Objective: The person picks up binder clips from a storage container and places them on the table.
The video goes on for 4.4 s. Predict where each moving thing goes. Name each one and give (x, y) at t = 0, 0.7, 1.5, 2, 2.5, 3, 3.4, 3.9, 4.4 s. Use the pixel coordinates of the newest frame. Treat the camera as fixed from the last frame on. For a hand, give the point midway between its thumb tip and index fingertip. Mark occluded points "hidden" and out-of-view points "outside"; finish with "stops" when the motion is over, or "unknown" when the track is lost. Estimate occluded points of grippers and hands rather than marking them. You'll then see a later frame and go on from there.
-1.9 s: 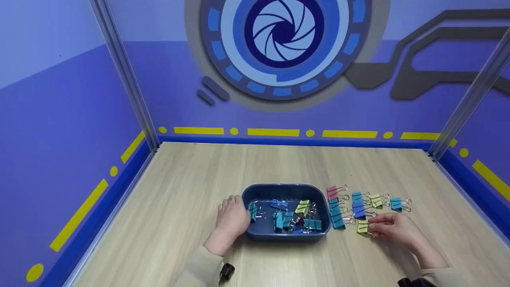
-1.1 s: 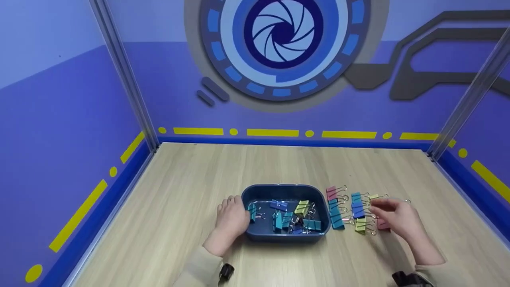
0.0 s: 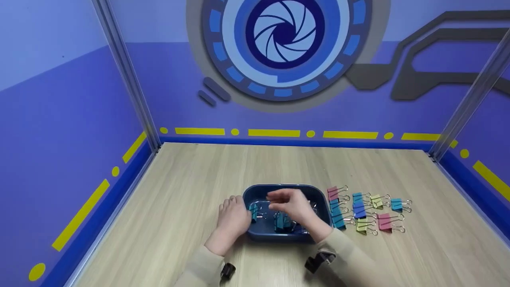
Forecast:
teal binder clip: (253, 212) (253, 211) (252, 209) (259, 202) (274, 196) (300, 195) (329, 200) (362, 213) (389, 237)
right hand: (272, 203) (259, 211) (261, 210) (268, 201) (284, 196) (311, 195) (340, 201) (373, 214) (400, 236)

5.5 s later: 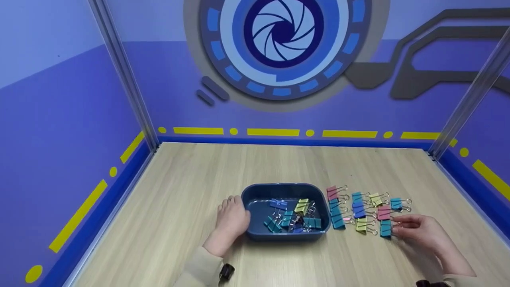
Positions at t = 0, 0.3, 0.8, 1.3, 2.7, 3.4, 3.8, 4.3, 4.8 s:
teal binder clip: (272, 226) (272, 226) (272, 226) (272, 226) (275, 217) (294, 204) (318, 207) (344, 226) (341, 237)
right hand: (395, 227) (397, 213) (331, 204) (287, 212) (278, 213) (304, 199) (328, 202) (354, 221) (348, 231)

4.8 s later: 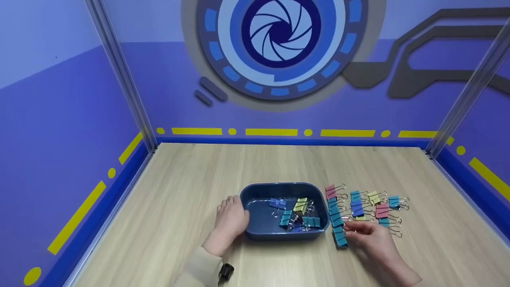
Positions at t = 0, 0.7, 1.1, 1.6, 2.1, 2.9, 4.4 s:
right hand: (347, 230) (343, 221) (345, 214) (319, 198) (308, 202) (299, 206) (313, 202)

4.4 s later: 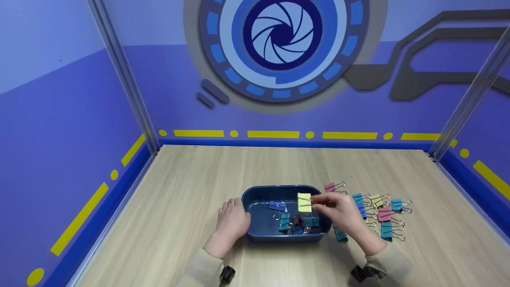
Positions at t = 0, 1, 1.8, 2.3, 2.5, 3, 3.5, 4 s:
yellow binder clip: (304, 203) (365, 246) (361, 232) stops
teal binder clip: (311, 222) (311, 222) (311, 222) (311, 222) (311, 222) (311, 222) (310, 221) (299, 216)
right hand: (315, 205) (373, 248) (369, 232) (367, 228) (361, 219) (318, 207) (310, 212) (306, 214)

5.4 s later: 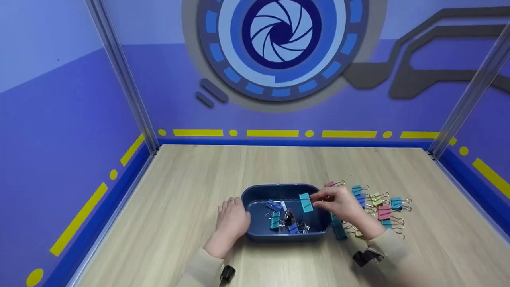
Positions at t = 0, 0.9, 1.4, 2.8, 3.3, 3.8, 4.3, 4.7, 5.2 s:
teal binder clip: (306, 203) (362, 230) (388, 246) (385, 234) stops
right hand: (314, 203) (370, 229) (395, 245) (386, 223) (338, 213) (312, 219) (302, 227) (302, 229) (305, 226)

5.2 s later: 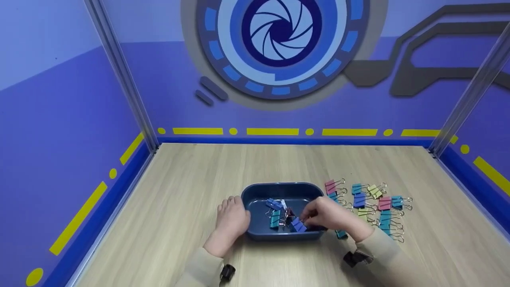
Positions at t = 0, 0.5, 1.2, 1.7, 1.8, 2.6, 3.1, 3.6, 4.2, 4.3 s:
teal binder clip: (340, 234) (340, 234) (340, 234) (340, 234) (340, 234) (337, 220) (337, 220) hidden hidden hidden
blue binder clip: (299, 226) (308, 210) (342, 219) (345, 248) (344, 246) (342, 234) stops
teal binder clip: (336, 215) (336, 215) (336, 215) (336, 215) (336, 215) (334, 206) stops
right hand: (306, 225) (316, 210) (349, 219) (351, 247) (351, 246) (349, 234) (350, 227) (313, 213) (295, 213) (297, 212)

